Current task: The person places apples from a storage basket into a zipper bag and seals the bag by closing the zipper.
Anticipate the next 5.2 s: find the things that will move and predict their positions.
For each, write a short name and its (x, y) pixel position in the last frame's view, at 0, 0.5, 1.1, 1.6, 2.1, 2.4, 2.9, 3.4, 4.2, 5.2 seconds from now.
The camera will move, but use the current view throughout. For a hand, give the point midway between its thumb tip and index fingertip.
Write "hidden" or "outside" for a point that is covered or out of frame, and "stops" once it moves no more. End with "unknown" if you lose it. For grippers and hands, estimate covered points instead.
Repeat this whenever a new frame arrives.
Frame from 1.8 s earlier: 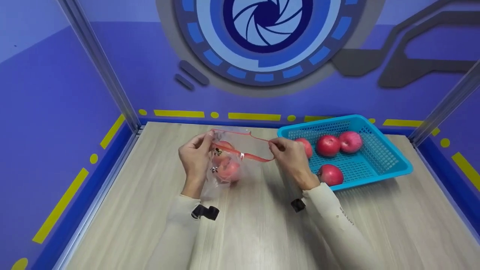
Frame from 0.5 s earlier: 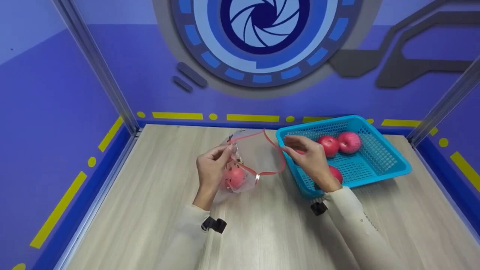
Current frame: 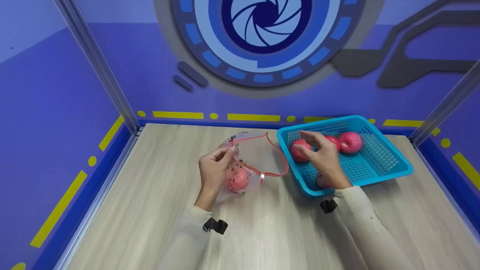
red apple: (301, 150) (301, 150) (301, 150) (301, 150) (302, 155) (307, 169) (308, 169) (308, 167) (304, 152) (288, 156)
right hand: (300, 142) (304, 143) (303, 145) (304, 148) (305, 148) (301, 156) (302, 162) (307, 166) (307, 152) (294, 157)

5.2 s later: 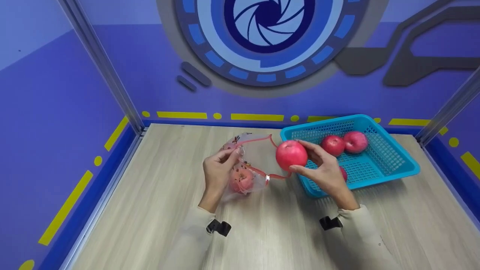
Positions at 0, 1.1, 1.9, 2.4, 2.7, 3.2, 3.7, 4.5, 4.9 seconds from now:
clear zipper bag with red zip: (251, 165) (249, 165) (244, 163) (234, 158) (229, 159) (234, 162) (238, 162) stops
red apple: (291, 155) (277, 160) (243, 172) (235, 170) (234, 168) (239, 171) stops
left hand: (243, 154) (243, 153) (232, 144) (215, 135) (205, 133) (211, 136) (218, 142) (222, 145) (222, 146)
right hand: (297, 157) (281, 161) (280, 167) (269, 144) (267, 137) (270, 141) (283, 143) (316, 150) (328, 154)

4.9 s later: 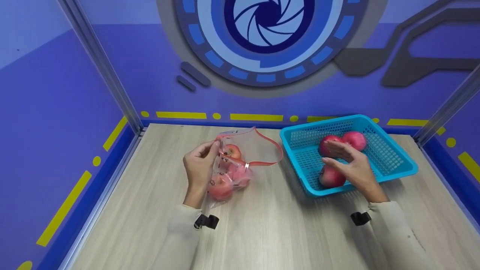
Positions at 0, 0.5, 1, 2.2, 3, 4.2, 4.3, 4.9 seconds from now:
red apple: (331, 175) (331, 175) (332, 175) (333, 173) (321, 164) (281, 147) (279, 147) (271, 151)
right hand: (328, 154) (336, 161) (335, 167) (333, 173) (326, 164) (288, 148) (285, 148) (275, 153)

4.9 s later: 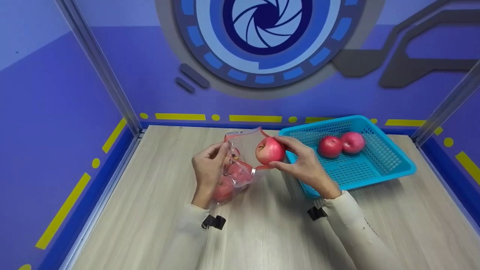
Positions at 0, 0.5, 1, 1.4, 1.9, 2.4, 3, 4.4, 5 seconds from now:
red apple: (270, 151) (270, 153) (264, 158) (253, 167) (253, 168) (251, 167) (252, 168) (259, 173) (258, 173)
left hand: (231, 147) (229, 146) (227, 145) (226, 145) (224, 143) (218, 143) (223, 145) (235, 150) (234, 150)
right hand: (274, 154) (273, 156) (272, 160) (276, 161) (278, 158) (273, 153) (276, 153) (319, 142) (327, 144)

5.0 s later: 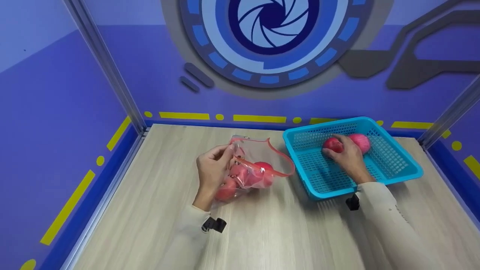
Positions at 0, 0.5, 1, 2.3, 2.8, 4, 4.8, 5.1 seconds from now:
red apple: (333, 147) (334, 148) (335, 149) (332, 158) (331, 154) (306, 142) (278, 157) (273, 156)
right hand: (332, 146) (338, 144) (339, 147) (334, 155) (333, 151) (313, 141) (284, 157) (278, 156)

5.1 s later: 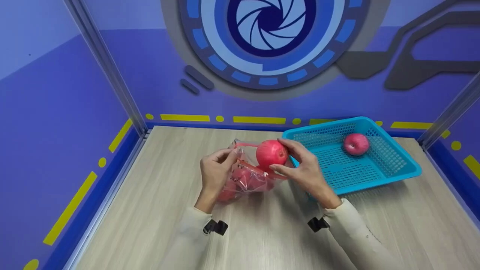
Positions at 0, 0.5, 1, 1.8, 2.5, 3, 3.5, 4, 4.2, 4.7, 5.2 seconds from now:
red apple: (271, 155) (263, 159) (251, 165) stops
right hand: (277, 156) (267, 160) (265, 160) (288, 147) (331, 110) (347, 109) (364, 112) (367, 117) (366, 120) (367, 126) (366, 135)

